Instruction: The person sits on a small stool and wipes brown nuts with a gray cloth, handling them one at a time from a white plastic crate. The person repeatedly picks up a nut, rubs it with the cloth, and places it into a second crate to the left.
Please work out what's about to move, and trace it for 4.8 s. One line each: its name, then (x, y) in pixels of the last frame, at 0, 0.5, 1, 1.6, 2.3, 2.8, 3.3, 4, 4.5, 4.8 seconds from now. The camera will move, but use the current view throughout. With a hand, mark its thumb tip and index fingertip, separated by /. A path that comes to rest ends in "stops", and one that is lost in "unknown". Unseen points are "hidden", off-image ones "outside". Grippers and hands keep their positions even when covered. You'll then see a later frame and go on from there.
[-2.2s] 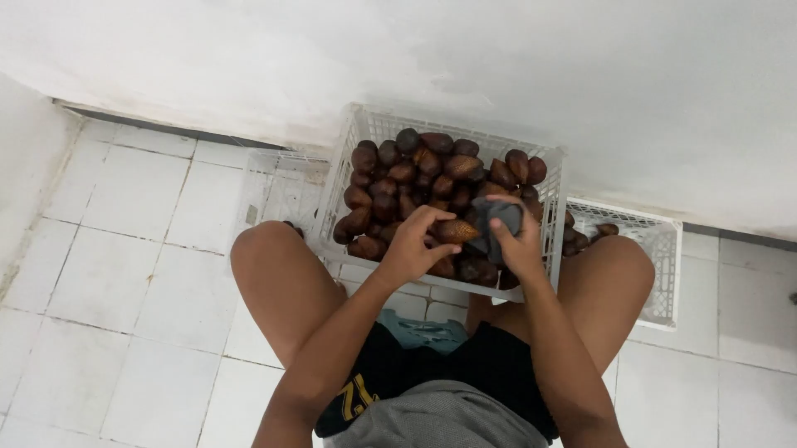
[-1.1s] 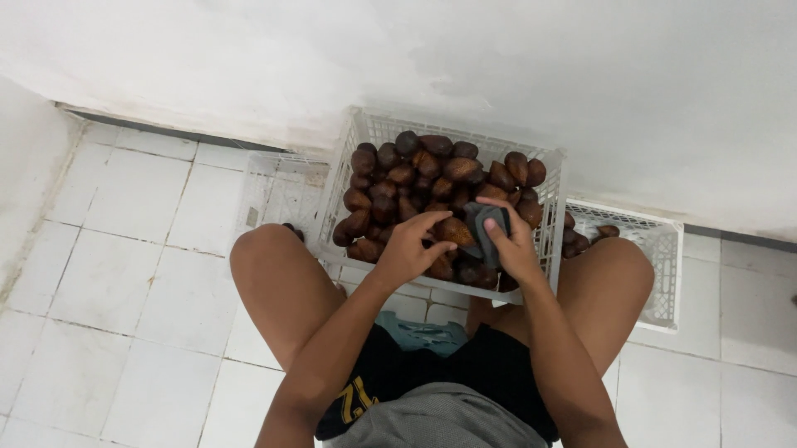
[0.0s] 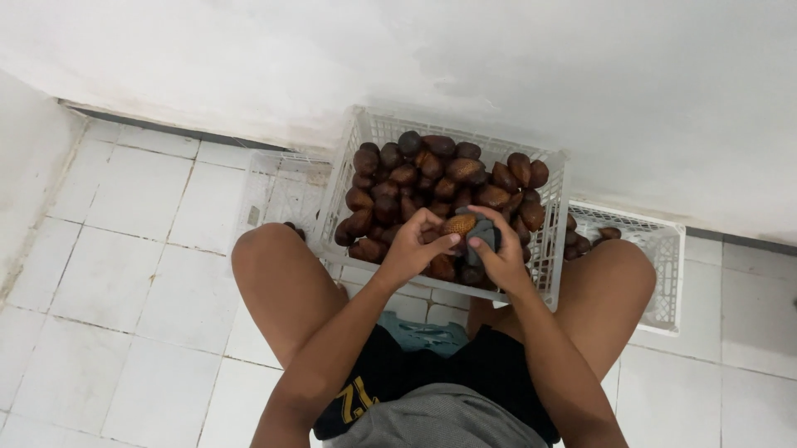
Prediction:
gray cloth: (481, 234) (497, 226) (490, 231) (478, 236) (493, 224) (493, 239) (497, 232) (497, 236) (504, 238) (464, 247)
pointed golden-brown nut: (457, 228) (449, 215) (456, 227) (453, 225) (461, 225) (470, 246) (467, 241) (467, 244) (447, 224) (420, 224)
left hand: (457, 236)/(448, 228) (446, 218)/(446, 210) (458, 235)/(456, 219) (457, 233)/(457, 212) (461, 239)/(455, 212) (474, 255)/(467, 233) (469, 251)/(464, 229) (470, 253)/(467, 233) (443, 234)/(441, 213) (413, 234)/(417, 216)
right hand: (469, 236)/(471, 205) (511, 226)/(504, 194) (480, 222)/(486, 207) (458, 233)/(471, 212) (504, 225)/(498, 195) (484, 231)/(481, 227) (496, 244)/(492, 208) (482, 242)/(494, 218) (491, 220)/(495, 193) (446, 229)/(445, 219)

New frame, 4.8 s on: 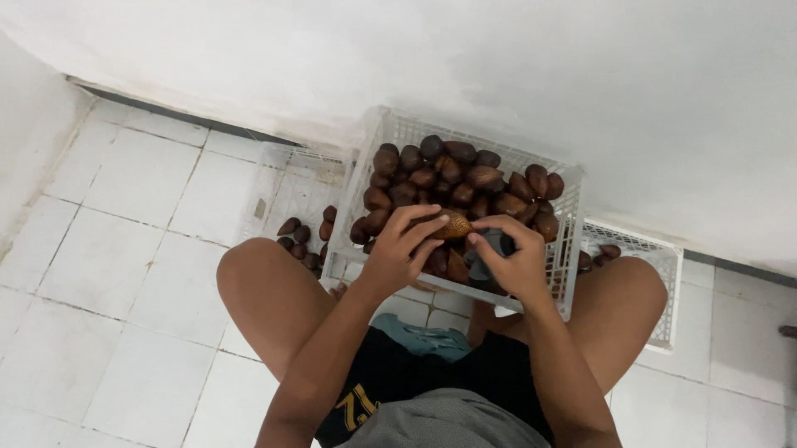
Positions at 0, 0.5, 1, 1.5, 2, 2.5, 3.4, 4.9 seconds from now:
gray cloth: (489, 251) (389, 254) (322, 301) (314, 275) (305, 272) (248, 201) (469, 215) (599, 203)
pointed golden-brown nut: (452, 225) (346, 224) (284, 281) (291, 255) (267, 257) (224, 261) hidden hidden
left hand: (441, 235)/(450, 217) (289, 241)/(294, 212) (213, 205)/(212, 184) (237, 217)/(228, 208) (240, 211)/(231, 203) (244, 160)/(254, 162) (467, 203)/(468, 186) (454, 248)/(457, 219)
right hand: (472, 233)/(472, 223) (371, 230)/(373, 218) (296, 281)/(303, 276) (306, 252)/(308, 260) (292, 248)/(300, 252) (274, 150)/(261, 170) (459, 234)/(493, 192) (610, 186)/(614, 191)

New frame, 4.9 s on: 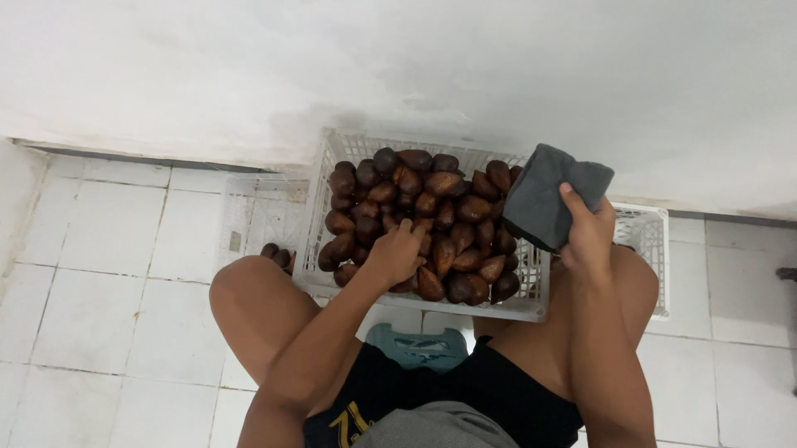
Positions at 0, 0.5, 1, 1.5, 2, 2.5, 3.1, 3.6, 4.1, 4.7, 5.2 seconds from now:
gray cloth: (554, 197) (472, 209) (442, 221) (471, 201) (443, 219) (452, 209) (451, 214) (445, 218) (468, 207) stops
dark brown nut: (417, 231) (440, 225) (427, 241) (440, 239) (432, 237) (439, 237) (438, 235) (431, 235) (446, 228) stops
left hand: (421, 260)/(421, 228) (445, 243)/(444, 207) (444, 251)/(438, 216) (445, 254)/(435, 221) (444, 250)/(433, 227) (452, 252)/(438, 225) (450, 247)/(439, 223) (444, 244)/(438, 226) (454, 245)/(433, 217) (443, 233)/(445, 225) (452, 248)/(440, 220)
right hand: (562, 179)/(568, 182) (452, 231)/(481, 179) (431, 237)/(439, 223) (466, 205)/(477, 192) (447, 215)/(439, 210) (450, 207)/(452, 221) (450, 213)/(448, 219) (444, 216)/(440, 202) (469, 200)/(473, 219) (470, 211)/(471, 215) (466, 194)/(468, 199)

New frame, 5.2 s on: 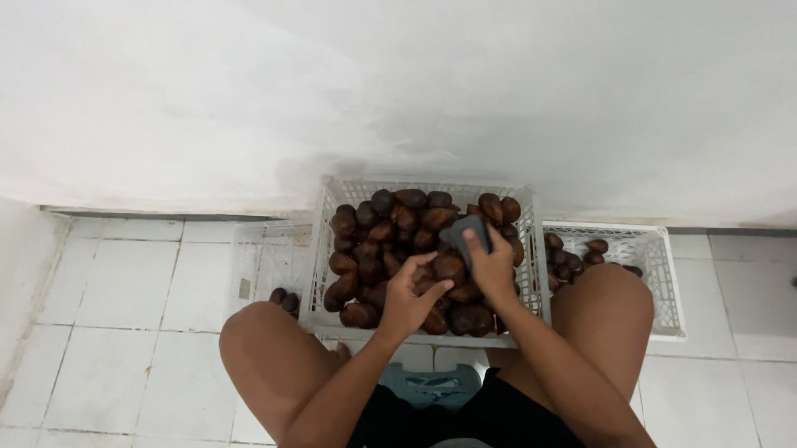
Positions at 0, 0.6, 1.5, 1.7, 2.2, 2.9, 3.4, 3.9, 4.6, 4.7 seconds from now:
gray cloth: (467, 238) (461, 247) (445, 254) (455, 256) (457, 252) (464, 246) (473, 237) (476, 239) (458, 251) (456, 257)
dark brown nut: (447, 268) (449, 272) (423, 273) (439, 282) (440, 271) (441, 268) (441, 268) (432, 263) (434, 262) (439, 267)
left hand: (451, 281)/(438, 255) (456, 287)/(437, 263) (445, 278)/(437, 262) (452, 289)/(445, 273) (448, 281)/(437, 257) (450, 282)/(433, 255) (448, 282)/(433, 256) (438, 274)/(428, 240) (437, 273)/(427, 250) (445, 279)/(436, 256)
right hand: (462, 228)/(464, 233) (465, 227)/(455, 245) (437, 277)/(441, 256) (448, 253)/(460, 263) (463, 232)/(455, 233) (467, 246)/(462, 239) (482, 240)/(474, 233) (479, 229)/(474, 234) (481, 243)/(471, 231) (468, 237)/(445, 236)

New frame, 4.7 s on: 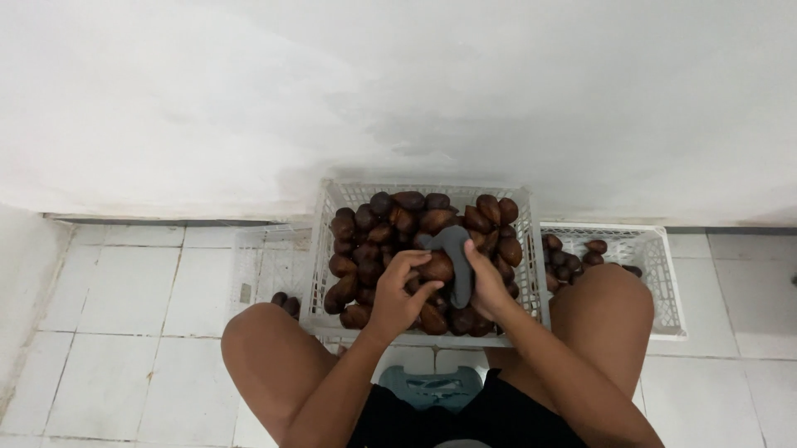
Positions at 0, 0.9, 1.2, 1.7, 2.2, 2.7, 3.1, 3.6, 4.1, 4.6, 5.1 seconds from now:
gray cloth: (453, 258) (441, 252) (449, 261) (438, 259) (448, 265) (445, 262) (431, 270) (455, 277) (451, 260) (442, 263) (437, 264)
dark brown nut: (436, 268) (418, 275) (450, 290) (445, 285) (441, 281) (428, 274) (435, 279) (444, 286) (433, 277) hidden hidden
left hand: (442, 279)/(432, 257) (437, 281)/(431, 268) (455, 304)/(454, 276) (430, 271)/(432, 265) (442, 289)/(447, 271) (441, 283)/(427, 262) (418, 267)/(427, 269) (442, 292)/(456, 273) (443, 290)/(435, 263) (422, 261)/(439, 264) (433, 272)/(436, 272)
right hand: (464, 238)/(442, 237) (449, 271)/(438, 249) (452, 239)/(441, 249) (435, 299)/(429, 257) (447, 243)/(439, 255) (454, 253)/(438, 251) (424, 300)/(419, 267) (449, 251)/(436, 281) (454, 246)/(446, 271) (435, 304)/(434, 261) (432, 290)/(427, 261)

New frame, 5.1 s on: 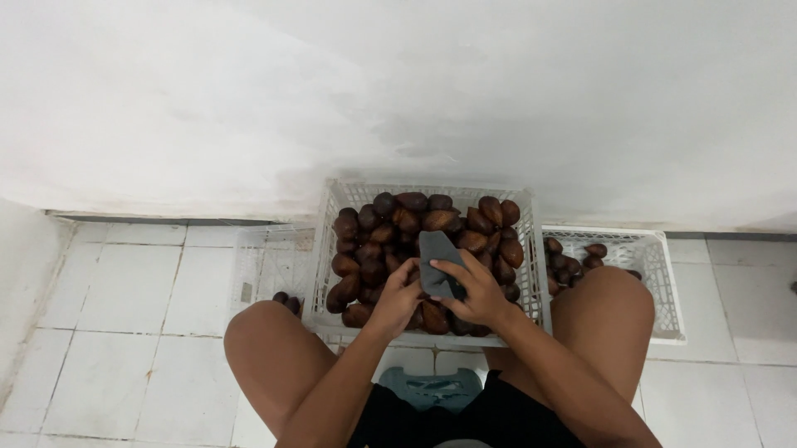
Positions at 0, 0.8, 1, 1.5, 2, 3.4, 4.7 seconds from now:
gray cloth: (440, 263) (478, 243) (472, 248) stops
dark brown nut: hidden (407, 272) (406, 277) (411, 283) (414, 284) (405, 289) (423, 257)
left hand: (435, 271)/(438, 271) (406, 258)/(413, 256) (404, 258)/(415, 261) (410, 271)/(424, 267) (414, 279)/(424, 268) (414, 284)/(405, 274) (422, 270)/(418, 239)
right hand: (434, 288)/(430, 259) (482, 250)/(478, 253) (470, 252)/(473, 263) (462, 266)/(465, 253) (459, 268)/(464, 249) (455, 269)/(462, 247) (458, 271)/(465, 242)

